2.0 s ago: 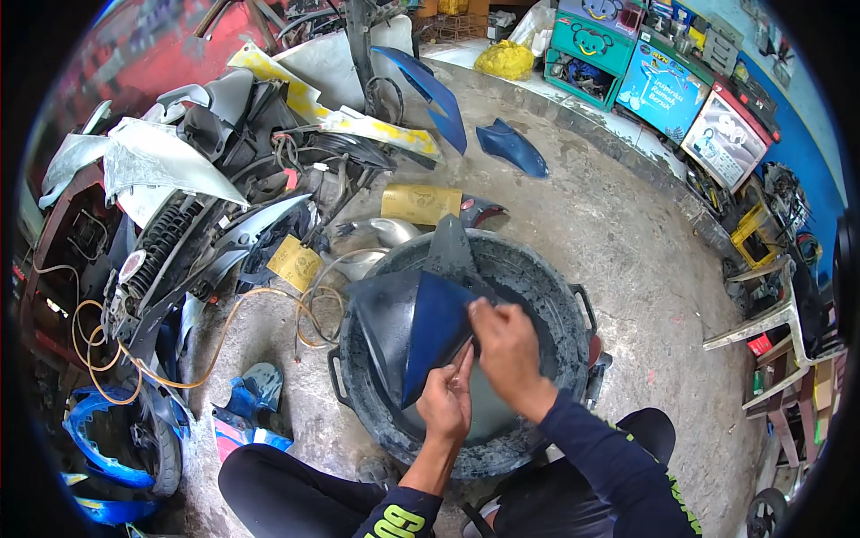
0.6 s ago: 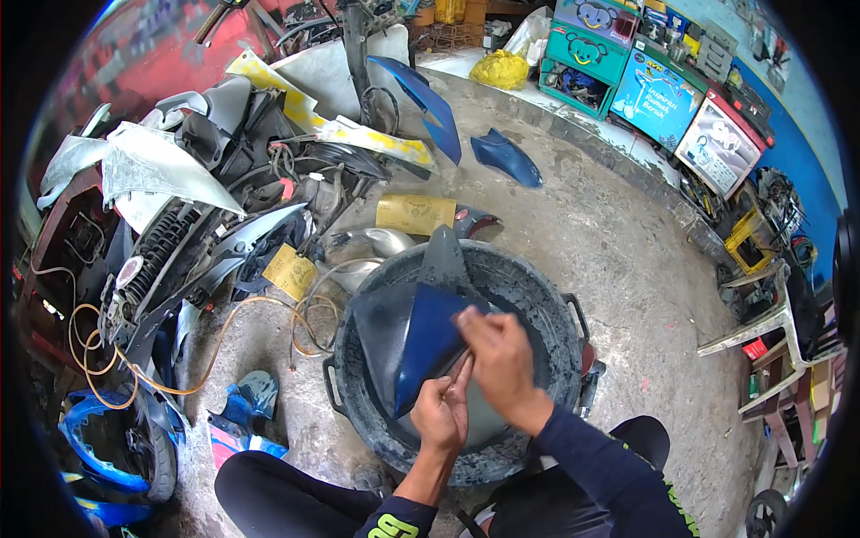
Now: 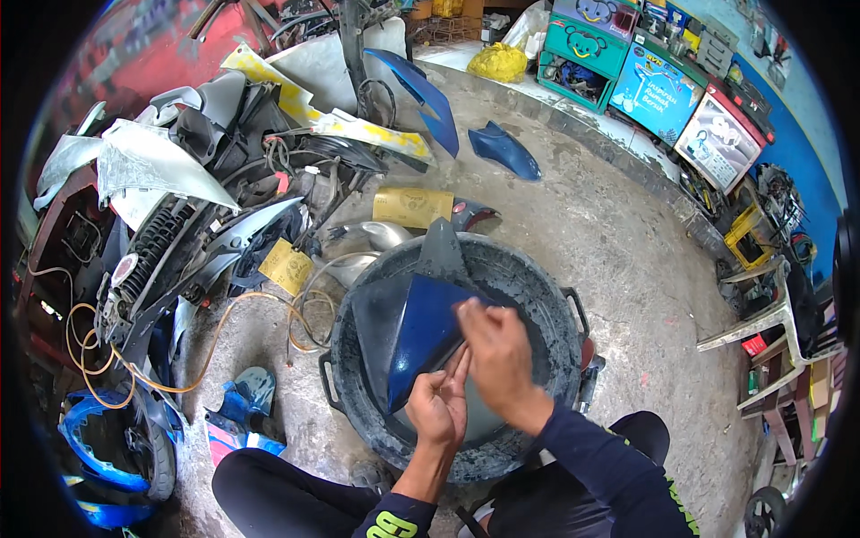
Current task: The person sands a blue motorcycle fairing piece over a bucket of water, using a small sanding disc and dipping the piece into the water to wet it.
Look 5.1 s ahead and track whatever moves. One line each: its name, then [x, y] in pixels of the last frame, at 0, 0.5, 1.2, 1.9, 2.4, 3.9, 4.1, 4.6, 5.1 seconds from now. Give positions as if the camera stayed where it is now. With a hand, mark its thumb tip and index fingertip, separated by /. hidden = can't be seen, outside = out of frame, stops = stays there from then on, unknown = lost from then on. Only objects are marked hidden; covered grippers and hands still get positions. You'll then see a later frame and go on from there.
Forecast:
dark blue angular fairing piece: [408, 332] [405, 332] [409, 330] [408, 328] [406, 328] [412, 320] [414, 321] [440, 320] [454, 309]
small reddish sanding disc: [461, 309] [459, 312] hidden hidden hidden [434, 354] [426, 357] [432, 326] hidden
left hand: [437, 372]/[454, 346] [439, 371]/[448, 337] [441, 374]/[453, 344] [439, 372]/[446, 334] [436, 375]/[447, 345] [391, 337]/[418, 327] [393, 338]/[415, 327] [425, 349]/[435, 319] [402, 345]/[432, 330]
right hand: [475, 332]/[469, 300] [472, 337]/[467, 306] [474, 335]/[464, 301] [482, 324]/[471, 297] [481, 330]/[467, 299] [469, 367]/[439, 344] [461, 374]/[428, 353] [466, 358]/[436, 323] [448, 364]/[435, 330]

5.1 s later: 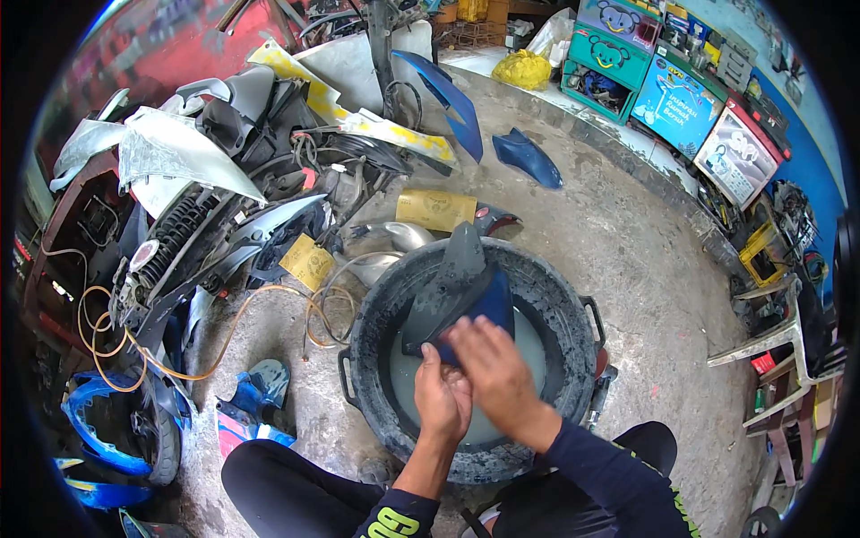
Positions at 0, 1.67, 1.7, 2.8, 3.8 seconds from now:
dark blue angular fairing piece: [477, 312] [461, 305] [469, 304] [483, 320] [480, 318]
left hand: [424, 345]/[454, 332] [408, 330]/[449, 324] [411, 332]/[451, 324] [422, 344]/[459, 334] [423, 332]/[458, 336]

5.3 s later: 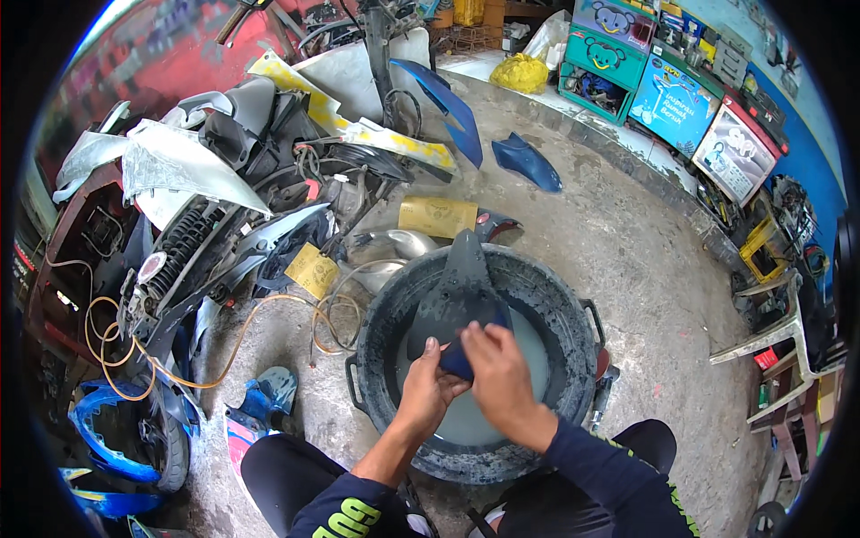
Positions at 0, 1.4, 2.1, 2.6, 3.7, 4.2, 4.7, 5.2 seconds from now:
dark blue angular fairing piece: [468, 339] [479, 330] [464, 344] [470, 338] [455, 362] stops
small reddish sanding disc: hidden hidden [466, 334] [461, 346] hidden [474, 325] [484, 318] [479, 317]
left hand: [426, 338]/[460, 342] [428, 346]/[456, 342] [468, 377]/[465, 336] [460, 378]/[460, 339] [446, 393]/[450, 343] stops
right hand: [467, 376]/[457, 344] [481, 373]/[460, 345] [490, 370]/[465, 336] [481, 376]/[455, 348] [482, 367]/[468, 338] [483, 363]/[470, 331] [493, 353]/[485, 324] [496, 347]/[481, 314]

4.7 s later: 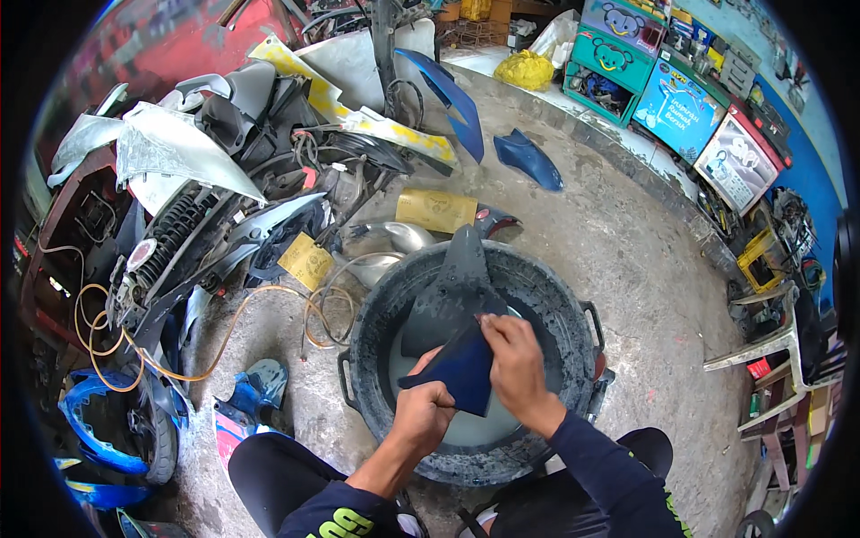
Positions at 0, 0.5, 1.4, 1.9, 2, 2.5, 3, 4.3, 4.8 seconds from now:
dark blue angular fairing piece: [460, 366] [457, 363] [449, 358] [451, 364] [445, 360] [472, 343] [452, 370] stops
right hand: [491, 355]/[483, 324] [494, 349]/[480, 314] [472, 380]/[458, 346] [478, 371]/[466, 330] [469, 384]/[454, 347] [462, 394]/[444, 362] [485, 373]/[468, 343] [477, 370]/[468, 339] [488, 356]/[476, 338]

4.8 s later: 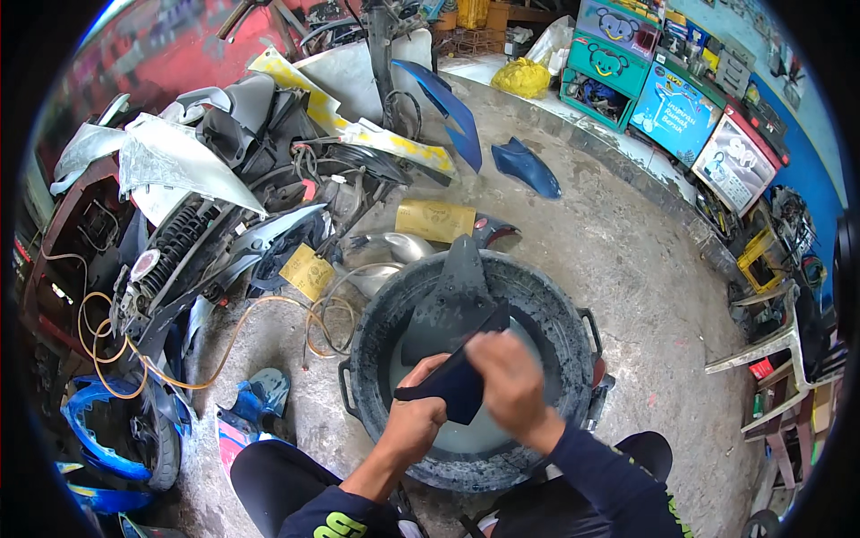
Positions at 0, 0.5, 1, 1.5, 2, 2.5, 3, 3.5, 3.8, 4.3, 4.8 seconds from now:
small reddish sanding disc: hidden [480, 330] [492, 322] [502, 317] [502, 316] [485, 333] [468, 351] [448, 369] [451, 366] [455, 362] [458, 357]
left hand: [441, 414]/[455, 366] [440, 416]/[454, 361] [451, 419]/[457, 404] [445, 418]/[460, 368] [444, 416]/[459, 368] [441, 413]/[456, 364] [448, 409]/[454, 362] [450, 409]/[454, 359] [444, 410]/[454, 363] [438, 411]/[449, 364] [438, 415]/[450, 375]
right hand: [486, 364]/[473, 346] [494, 355]/[481, 338] [505, 343]/[495, 327] [514, 335]/[504, 320] [516, 331]/[503, 316] [510, 333]/[497, 323] [471, 381]/[457, 363] [470, 394]/[452, 374] [492, 368]/[475, 345] [485, 370]/[472, 351] [479, 373]/[464, 355]

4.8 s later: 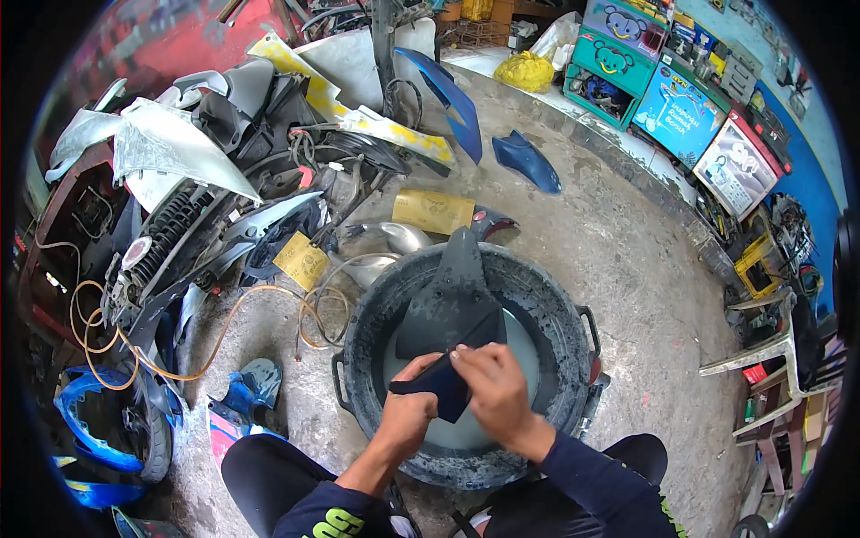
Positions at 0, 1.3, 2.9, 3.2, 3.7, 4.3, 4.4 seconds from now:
right hand: [476, 369]/[462, 350] [485, 367]/[468, 350] [489, 360]/[477, 335] [490, 356]/[481, 325] [500, 347]/[493, 321] [478, 370]/[468, 346] [502, 342]/[492, 319]

